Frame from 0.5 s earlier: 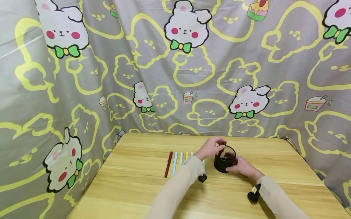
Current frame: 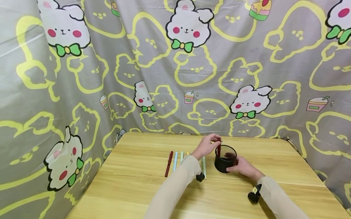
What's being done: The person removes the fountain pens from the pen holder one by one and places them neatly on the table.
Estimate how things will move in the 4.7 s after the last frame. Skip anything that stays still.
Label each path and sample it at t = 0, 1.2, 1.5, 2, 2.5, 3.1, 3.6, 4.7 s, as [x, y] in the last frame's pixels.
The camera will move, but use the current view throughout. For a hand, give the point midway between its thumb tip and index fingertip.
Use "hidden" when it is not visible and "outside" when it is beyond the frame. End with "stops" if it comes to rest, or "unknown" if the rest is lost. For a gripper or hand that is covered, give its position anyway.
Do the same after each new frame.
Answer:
dark red fountain pen: [219, 153] [202, 132] [186, 135] [170, 143] [162, 150] [160, 158] [162, 162] [164, 164]
left hand: [223, 141] [198, 118] [183, 121] [169, 128] [161, 136] [161, 143] [164, 148] [168, 153]

